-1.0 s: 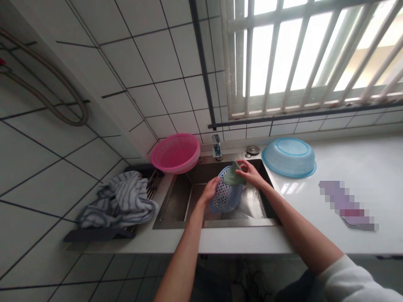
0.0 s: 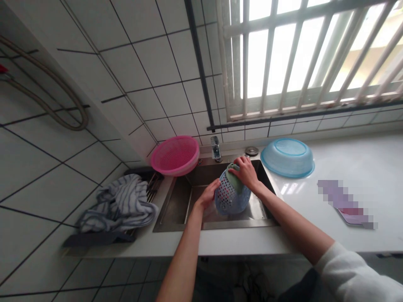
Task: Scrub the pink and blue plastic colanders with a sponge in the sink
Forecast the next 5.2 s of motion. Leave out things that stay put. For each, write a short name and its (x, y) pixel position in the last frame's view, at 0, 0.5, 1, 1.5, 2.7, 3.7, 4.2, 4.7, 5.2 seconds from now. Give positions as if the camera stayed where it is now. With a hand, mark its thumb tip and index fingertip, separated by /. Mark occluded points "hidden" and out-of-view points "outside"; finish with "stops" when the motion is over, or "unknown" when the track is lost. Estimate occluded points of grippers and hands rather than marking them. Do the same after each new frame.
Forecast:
green scrubbing cloth: (235, 180) (224, 178) (219, 183) (223, 175) (227, 171) (222, 175) (230, 174) (226, 177) (220, 176)
right hand: (231, 169)/(232, 165) (226, 180)/(220, 176) (223, 186)/(215, 181) (225, 181)/(219, 173) (224, 186)/(216, 182) (223, 186)/(217, 179) (225, 184)/(220, 176) (221, 192)/(215, 184) (221, 195)/(214, 188)

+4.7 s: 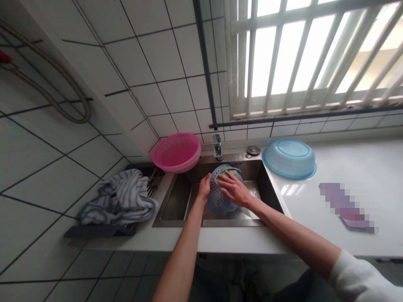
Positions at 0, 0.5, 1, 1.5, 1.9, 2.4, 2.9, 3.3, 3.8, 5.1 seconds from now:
green scrubbing cloth: (227, 175) (221, 175) (221, 176) (217, 182) (219, 179) (218, 176) (215, 176) (215, 181) (220, 177) (226, 171)
right hand: (221, 190)/(216, 182) (221, 193)/(214, 187) (219, 196)/(214, 193) (219, 197)/(211, 193) (221, 195)/(213, 193) (221, 196)/(212, 192) (222, 191)/(214, 186) (218, 198)/(209, 193) (219, 196)/(210, 193) (225, 183)/(220, 174)

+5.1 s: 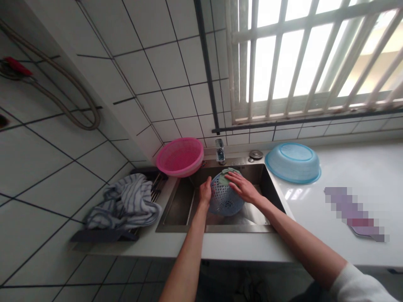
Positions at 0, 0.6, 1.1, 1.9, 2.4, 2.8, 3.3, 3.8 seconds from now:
green scrubbing cloth: (229, 175) (225, 176) (227, 179) (229, 177) (230, 176) (222, 181) (223, 179) (224, 178)
right hand: (228, 187)/(223, 178) (222, 199)/(216, 188) (222, 198)/(216, 190) (226, 191)/(220, 182) (230, 187)/(224, 178) (222, 198)/(215, 188) (222, 197)/(216, 187) (224, 193)/(217, 184)

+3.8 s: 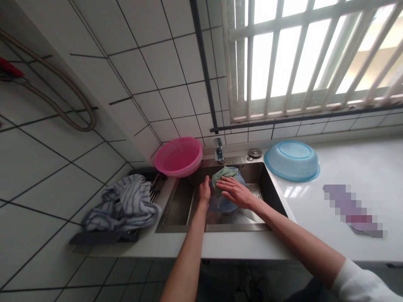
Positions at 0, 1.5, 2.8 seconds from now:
green scrubbing cloth: (224, 178) (231, 172) (221, 182)
right hand: (224, 193)/(216, 183) (228, 185)/(223, 176) (220, 198)/(212, 192)

